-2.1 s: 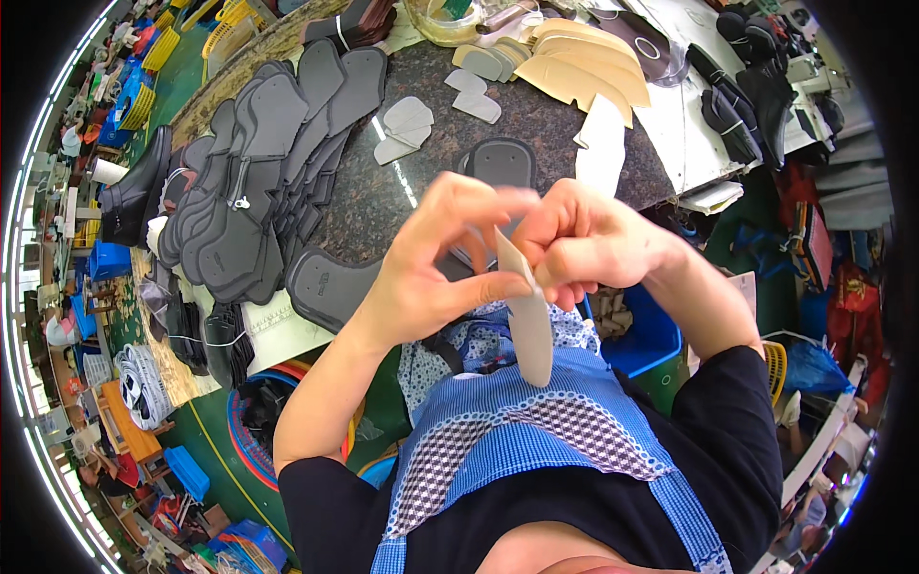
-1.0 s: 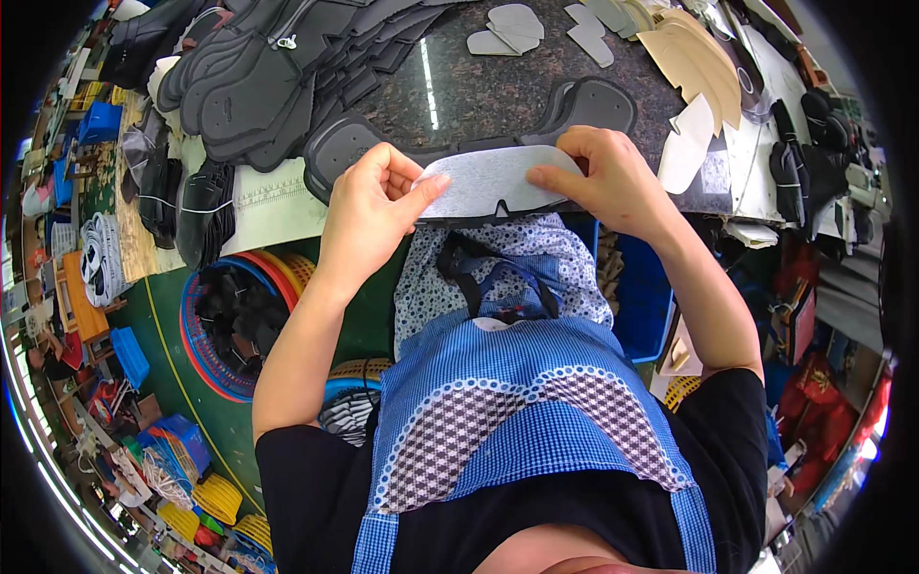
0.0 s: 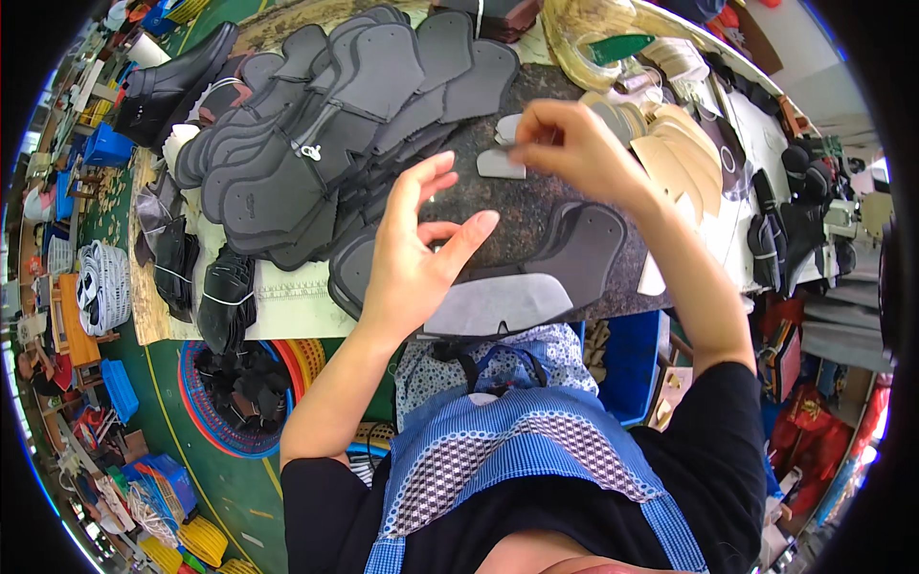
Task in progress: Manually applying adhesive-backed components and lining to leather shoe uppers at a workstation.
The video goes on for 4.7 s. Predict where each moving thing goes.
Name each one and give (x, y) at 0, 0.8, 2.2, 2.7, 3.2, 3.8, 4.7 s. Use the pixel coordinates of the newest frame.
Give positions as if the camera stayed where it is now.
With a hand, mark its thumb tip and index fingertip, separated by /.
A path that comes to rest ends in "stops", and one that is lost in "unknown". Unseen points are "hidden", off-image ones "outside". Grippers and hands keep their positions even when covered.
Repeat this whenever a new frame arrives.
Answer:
small grey adhesive patch: (526, 148) (579, 425) (367, 261) stops
small grey adhesive patch: hidden hidden (525, 129) (535, 132) (526, 254) (612, 388) (590, 233)
left hand: (492, 218)/(476, 186) (545, 442)/(551, 436) (495, 352)/(500, 303) (511, 272)/(509, 239) (520, 253)/(508, 241) (578, 418)/(596, 412) (580, 228)/(576, 194)
right hand: (523, 163)/(531, 150) (637, 343)/(625, 347) (533, 137)/(538, 121) (536, 137)/(544, 117) (539, 250)/(533, 244) (633, 353)/(626, 352) (594, 251)/(607, 265)

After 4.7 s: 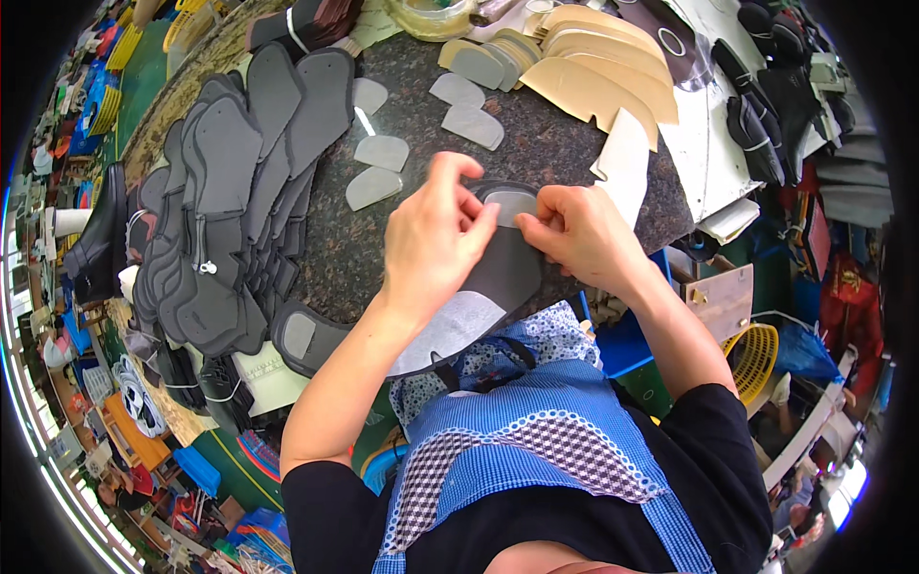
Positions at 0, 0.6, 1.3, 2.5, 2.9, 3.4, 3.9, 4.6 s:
dark grey leather shoe upper: (215, 244) (211, 229) (421, 341) (386, 357) stops
large grey notched heel lining: (623, 165) (623, 165) (623, 165) (583, 267) (541, 329) (553, 431) (470, 428) (439, 313)
left hand: (494, 210)/(472, 174) (213, 271)/(201, 241) (430, 368)/(379, 330) (571, 301)/(559, 221) (539, 309)/(525, 287) (546, 454)/(573, 462) (442, 449)/(415, 447) (395, 340)/(373, 339)
right hand: (525, 225)/(548, 233) (614, 210)/(640, 232) (441, 343)/(428, 331) (620, 240)/(625, 233) (569, 303)/(559, 297) (585, 380)/(576, 397) (650, 318)/(661, 311) (471, 309)/(503, 287)

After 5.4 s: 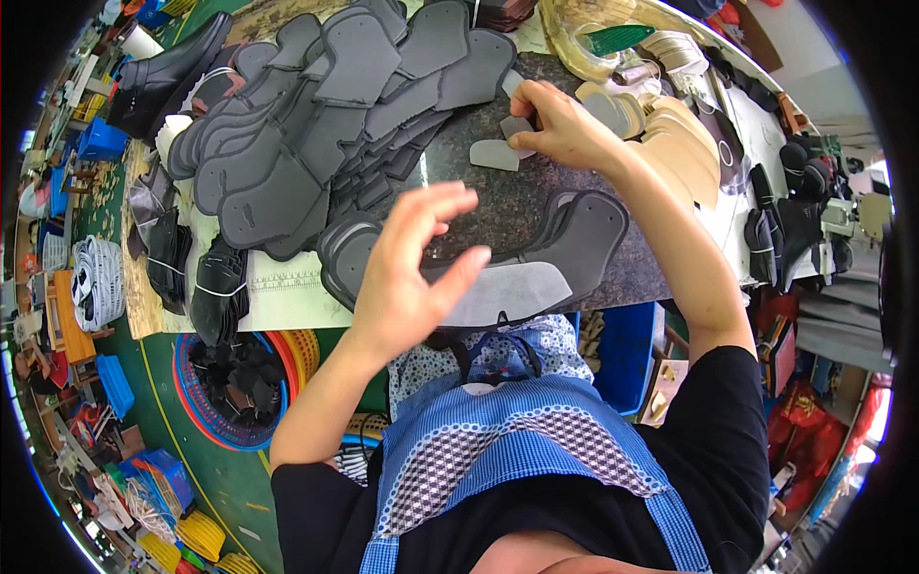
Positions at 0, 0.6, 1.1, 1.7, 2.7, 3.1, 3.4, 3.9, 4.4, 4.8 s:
small grey adhesive patch: (518, 133) (526, 347) (385, 349) (356, 255) (383, 255) stops
small grey adhesive patch: hidden (485, 153) (485, 153) (485, 153) (549, 263) (633, 370) (618, 254) (584, 210) (609, 209) (609, 209)
dark grey leather shoe upper: (309, 136) (309, 136) (309, 136) (309, 136) (309, 136) (309, 136) (309, 136) (309, 136) (325, 133) (443, 87)
large grey notched heel lining: hidden hidden hidden hidden (651, 177) (651, 177) (651, 177) (651, 177) (650, 170) (715, 177)
left hand: (481, 259)/(470, 199) (533, 334)/(540, 259) (389, 363)/(377, 347) (364, 264)/(341, 264) (541, 251)/(531, 204) (594, 382)/(610, 374) (590, 246)/(588, 235) (560, 204)/(555, 192) (337, 148)/(327, 106) (361, 185)/(375, 127)
right hand: (518, 140)/(519, 112) (557, 328)/(556, 335) (614, 331)/(619, 332) (394, 241)/(424, 235) (564, 258)/(554, 256) (665, 320)/(654, 316) (638, 284)/(620, 295) (591, 234)/(604, 244) (664, 189)/(685, 173) (711, 191)/(706, 186)

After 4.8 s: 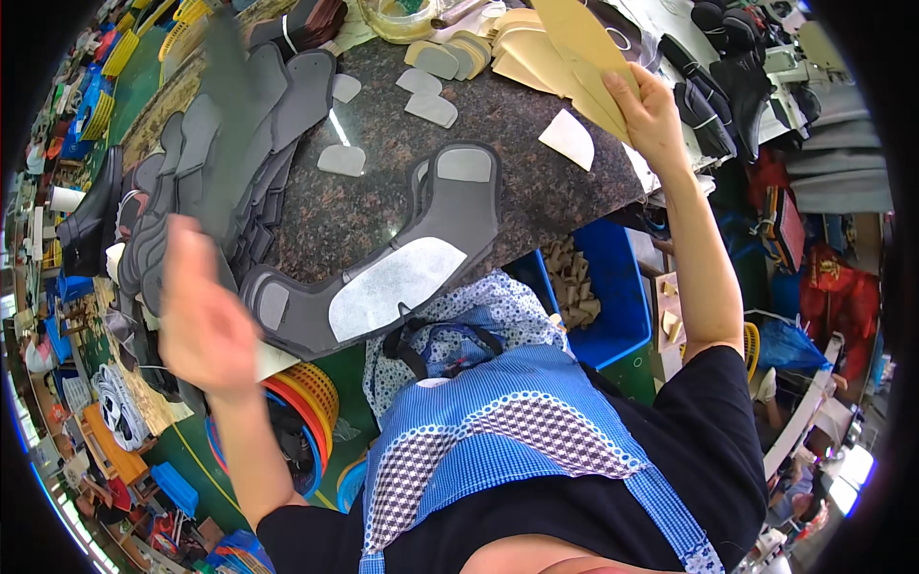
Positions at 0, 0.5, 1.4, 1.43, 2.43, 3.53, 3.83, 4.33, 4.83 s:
dark grey leather shoe upper: (223, 151) (377, 274) stops
large grey notched heel lining: (592, 60) (373, 205) (484, 370) (475, 392) (382, 297) (388, 295) stops
small grey adhesive patch: hidden hidden (324, 168) (324, 168) (324, 168) (398, 350) (459, 354) (297, 366) (264, 301)
large tan backing paper: hidden hidden (585, 238) (594, 256) hidden hidden hidden hidden hidden
left hand: (190, 269)/(173, 226) (458, 283)/(470, 270) (424, 439)/(415, 446) (423, 439)/(403, 441) (428, 360)/(403, 292) (387, 342)/(368, 259) (455, 401)/(452, 403) (293, 375)/(287, 367) (270, 307)/(240, 307)
right hand: (599, 79)/(596, 77) (474, 206)/(440, 228) (627, 204)/(614, 206) (630, 237)/(629, 241) (430, 248)/(464, 226) (421, 336)/(428, 336) (511, 291)/(506, 307) (368, 298)/(395, 305) (279, 282)/(304, 281)

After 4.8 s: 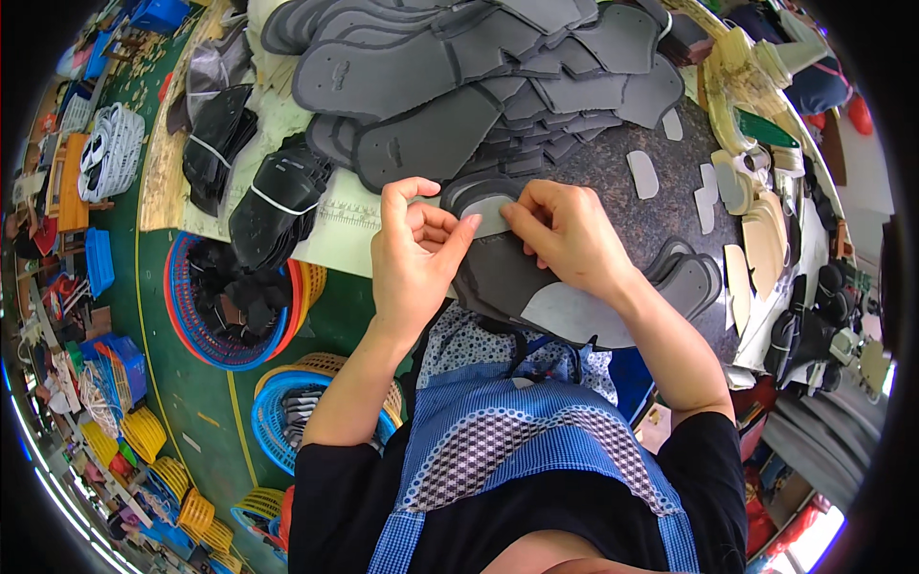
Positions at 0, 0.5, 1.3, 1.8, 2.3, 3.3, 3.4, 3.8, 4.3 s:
small grey adhesive patch: (642, 174) (632, 161) (672, 257) (661, 407) (673, 307) (669, 269) (669, 269) (669, 269) hidden
dark grey leather shoe upper: (467, 50) (467, 50) (467, 50) (467, 50) (467, 50) outside outside (602, 291) (605, 286)
large grey notched heel lining: (738, 284) (738, 284) (738, 284) (738, 284) (738, 284) (734, 276) (736, 276) (754, 283) (750, 344)
tan-backed notched heel lining: hidden hidden hidden hidden hidden hidden hidden (729, 262) (738, 279)
left hand: (474, 222)/(434, 189) (512, 266)/(506, 247) (687, 262)/(682, 240) (662, 434)/(678, 433) (684, 302)/(684, 289) (460, 10)/outside outside (580, 346)/(619, 325) (754, 334)/(750, 315)
right hand: (508, 211)/(526, 231) (644, 176)/(648, 140) (695, 251)/(695, 248) (682, 385)/(679, 381) (696, 326)/(678, 334) (730, 303)/(739, 301) (731, 305)/(736, 307) (753, 304)/(759, 298) (773, 349)/(760, 328)

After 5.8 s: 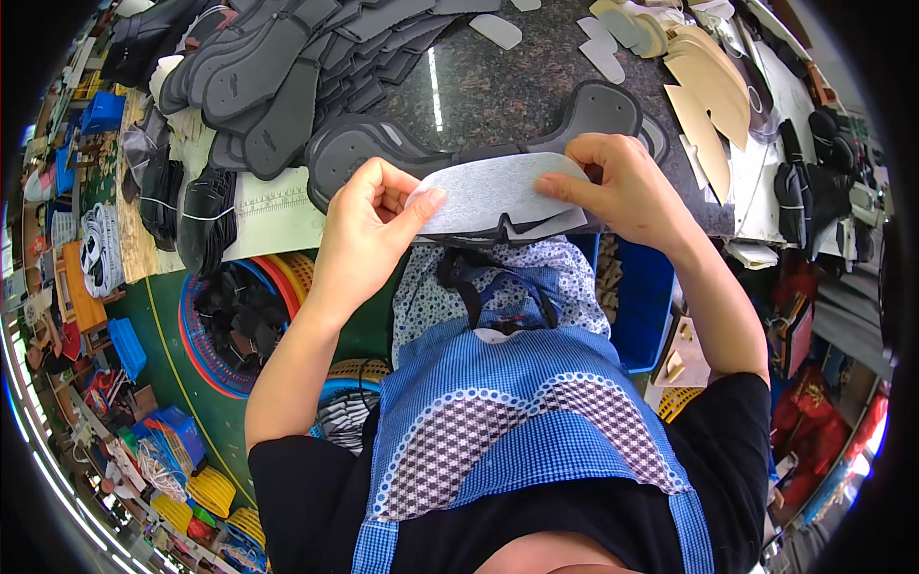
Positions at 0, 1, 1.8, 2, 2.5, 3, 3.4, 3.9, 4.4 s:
large grey notched heel lining: (500, 192) (512, 209) stops
small grey adhesive patch: (495, 30) (516, 25) (576, 261) (626, 328) (388, 187) (361, 156) stops
small grey adhesive patch: hidden hidden (510, 38) (510, 38) (510, 38) (510, 38) (506, 36) (556, 215) (653, 309)
left hand: (445, 199)/(417, 197) (468, 175)/(467, 122) (589, 268)/(581, 216) (589, 360)/(597, 353) (363, 211)/(350, 194) (338, 177)/(304, 175) (420, 108)/(390, 72) (558, 214)/(552, 132) (612, 314)/(627, 306)
right hand: (546, 186)/(591, 186) (519, 34)/(531, 28) (606, 240)/(598, 244) (673, 206)/(662, 209) (423, 181)/(442, 198) (460, 97)/(482, 95) (505, 57)/(523, 34) (580, 211)/(582, 208) (683, 277)/(682, 288)

